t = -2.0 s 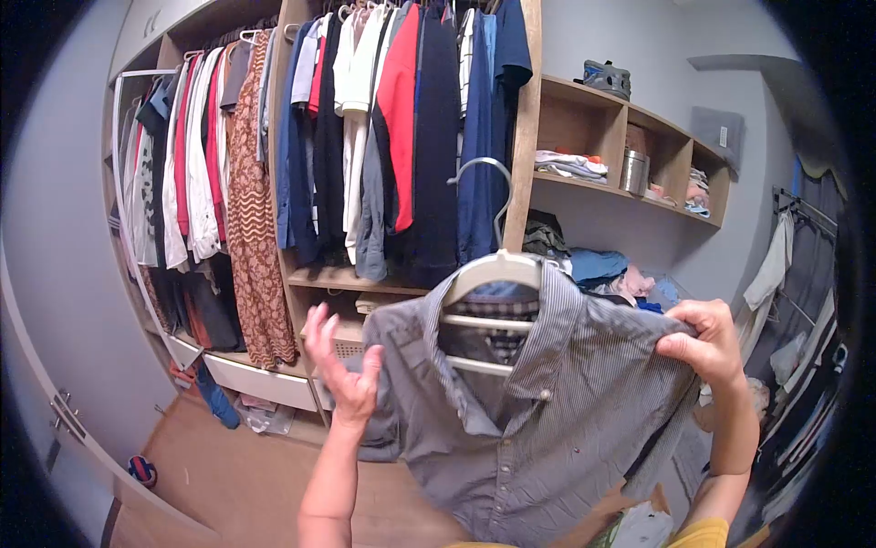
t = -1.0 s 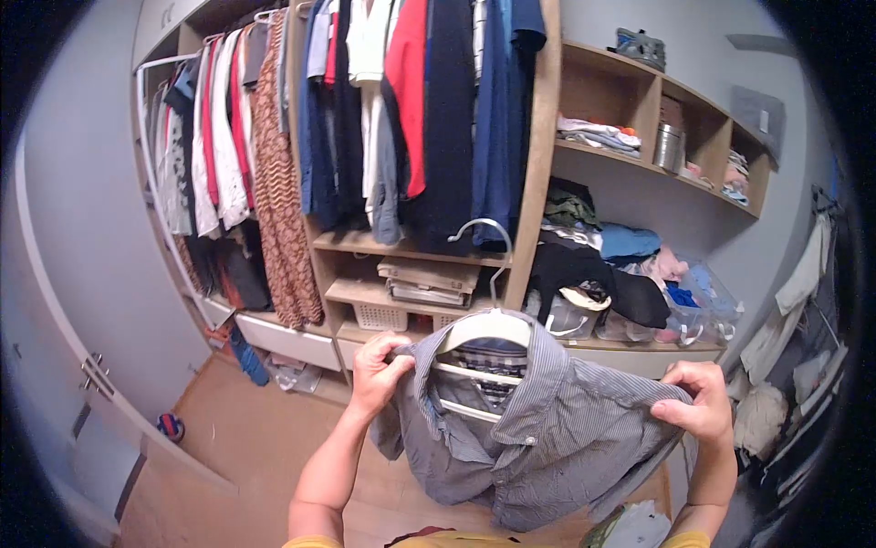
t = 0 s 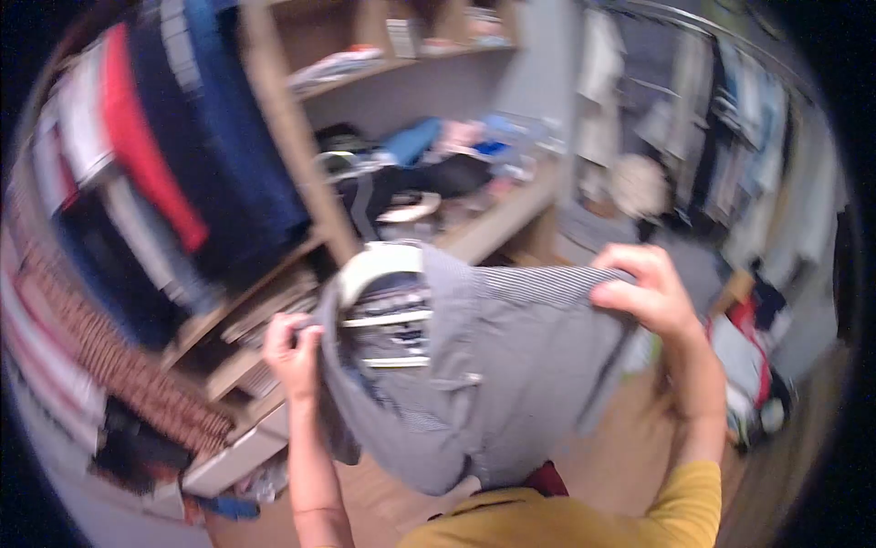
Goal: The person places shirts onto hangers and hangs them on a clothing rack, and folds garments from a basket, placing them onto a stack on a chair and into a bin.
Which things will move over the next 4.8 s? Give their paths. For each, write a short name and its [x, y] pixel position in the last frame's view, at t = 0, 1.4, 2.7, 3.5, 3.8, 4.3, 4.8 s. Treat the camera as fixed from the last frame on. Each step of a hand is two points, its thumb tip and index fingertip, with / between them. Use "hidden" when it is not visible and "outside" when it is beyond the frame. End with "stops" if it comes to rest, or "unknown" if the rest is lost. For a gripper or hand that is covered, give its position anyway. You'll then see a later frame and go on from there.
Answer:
gray striped button-up shirt on a hanger: [479, 377] [676, 197] [683, 96] [679, 92] [680, 105] [693, 124] [693, 124]
left hand: [315, 326]/[309, 325] [627, 150]/[613, 132] [661, 128]/[658, 120] [675, 159]/[674, 153] [676, 170]/[675, 172] [649, 245]/[648, 247] [610, 332]/[610, 331]
right hand: [596, 296]/[592, 287] [714, 138]/[715, 137] [686, 38]/[692, 39] [689, 44]/[694, 43] [678, 106]/[677, 100] [652, 278]/[653, 280] [623, 350]/[622, 351]

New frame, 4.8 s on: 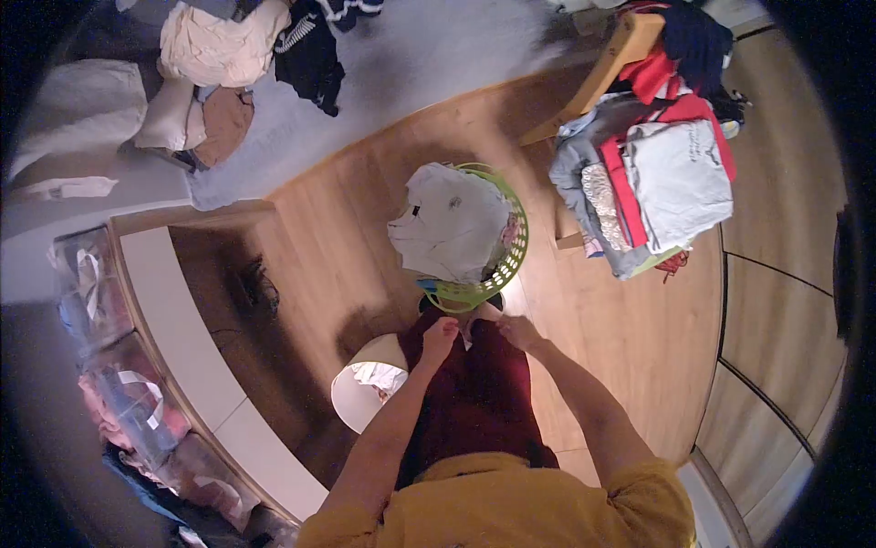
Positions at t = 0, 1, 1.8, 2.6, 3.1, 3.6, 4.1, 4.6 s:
white T-shirt with small chest print: [452, 222] [425, 234] outside outside outside outside outside outside
left hand: [456, 327]/[453, 320] [396, 241]/[390, 235] [197, 384]/[168, 352] unknown
right hand: [499, 330]/[497, 324] [445, 174]/[447, 171] [798, 370]/[795, 342] unknown

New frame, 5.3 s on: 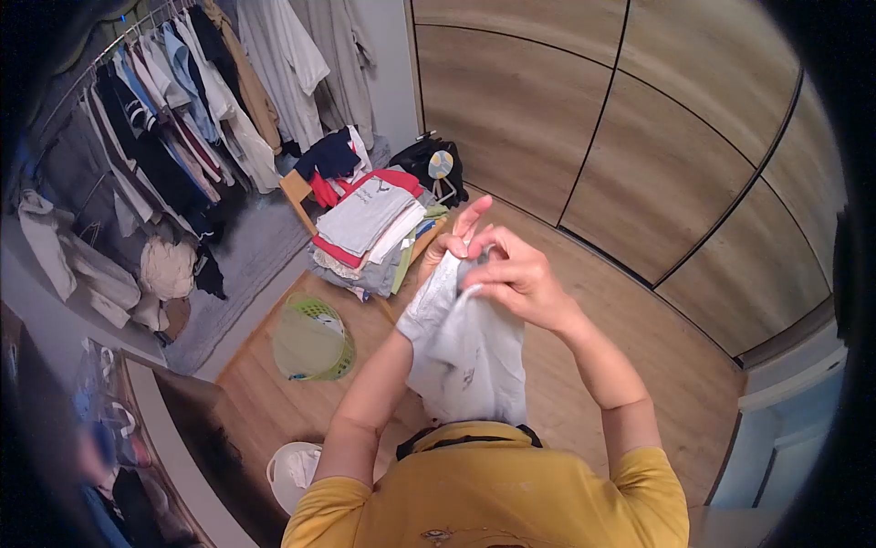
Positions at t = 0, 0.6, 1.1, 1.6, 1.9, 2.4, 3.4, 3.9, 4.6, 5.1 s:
white T-shirt with small chest print: [465, 349] [393, 227] [383, 176] [366, 172] [343, 190] [301, 225] [313, 271] [271, 254] [264, 220] [284, 172]
left hand: [460, 252]/[467, 223] [382, 232]/[373, 206] [357, 149]/[360, 143] [322, 163]/[324, 154] [283, 201]/[288, 190] [241, 208]/[246, 192] [289, 280]/[278, 283] [342, 314]/[320, 317] [336, 322]/[319, 323] [348, 290]/[325, 293]
right hand: [479, 299]/[473, 291] [392, 203]/[397, 195] [411, 178]/[408, 168] [384, 175]/[384, 177] [361, 176]/[363, 177] [351, 227]/[356, 222] [270, 220]/[270, 228] [243, 173]/[238, 182] [220, 110]/[212, 122] [270, 61]/[261, 68]

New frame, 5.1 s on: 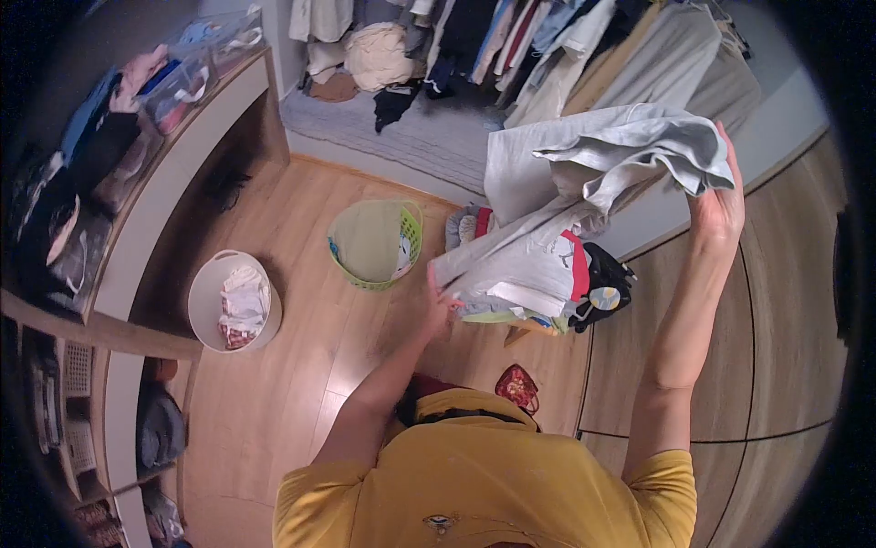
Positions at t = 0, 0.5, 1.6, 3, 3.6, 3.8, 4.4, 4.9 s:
white T-shirt with small chest print: [568, 185] [561, 255] [536, 252] [540, 260] [544, 254] [554, 262] [587, 217] [524, 246]
left hand: [450, 295]/[435, 268] [415, 235]/[416, 230] [454, 235]/[453, 238] [437, 253]/[434, 250] [446, 247]/[444, 235] [450, 261]/[443, 251] [502, 173]/[500, 157] [421, 226]/[418, 209]
right hand: [719, 130]/[709, 120] [687, 251]/[680, 247] [583, 310]/[583, 311] [582, 320]/[577, 318] [597, 311]/[593, 309] [613, 315]/[607, 314] [646, 253]/[645, 250] [567, 306]/[566, 302]

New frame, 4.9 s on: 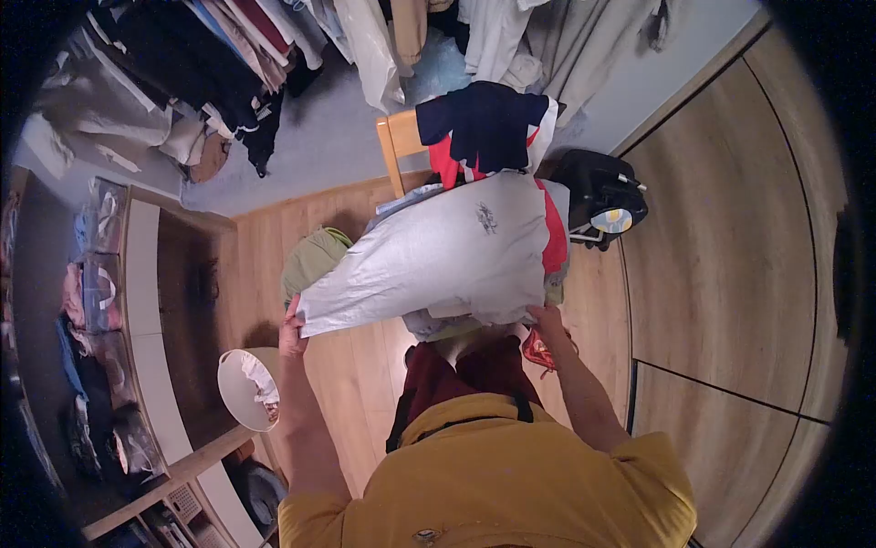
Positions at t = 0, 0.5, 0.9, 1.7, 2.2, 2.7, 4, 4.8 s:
white T-shirt with small chest print: [438, 260] [430, 258] [418, 258] [478, 217] [476, 227] [470, 257] stops
left hand: [299, 322]/[297, 293] [298, 321]/[296, 287] [302, 328]/[297, 294] [481, 255]/[476, 233] [439, 251]/[429, 237] [426, 272]/[403, 255] [436, 314]/[431, 281] [350, 310]/[347, 299]
right hand: [532, 304]/[535, 292] [518, 225]/[506, 225] [453, 294]/[443, 265] [554, 235]/[540, 231] [545, 215]/[544, 211] [530, 262]/[538, 250] [440, 256]/[433, 236] [409, 265]/[416, 245]

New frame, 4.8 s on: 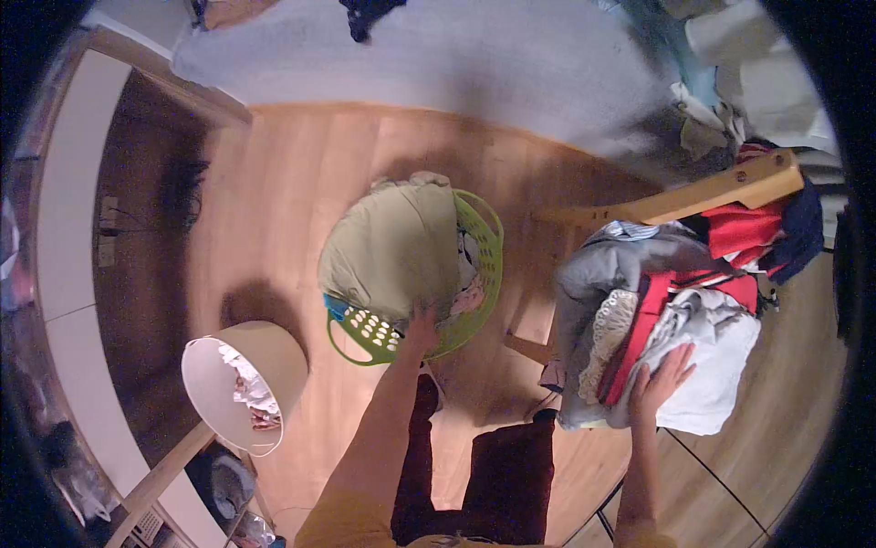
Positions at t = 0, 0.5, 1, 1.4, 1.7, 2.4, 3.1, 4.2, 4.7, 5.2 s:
olive green shorts: [391, 249] [391, 250] [392, 247] [383, 259] [396, 455] outside outside outside outside outside
left hand: [434, 328]/[432, 307] [411, 327]/[411, 322] [431, 315]/[426, 305] [386, 329]/[387, 315] outside/[310, 535] unknown
right hand: [647, 360]/[678, 341] [648, 362]/[679, 344] [644, 362]/[673, 346] [647, 366]/[677, 348] [651, 420]/[681, 387] unknown

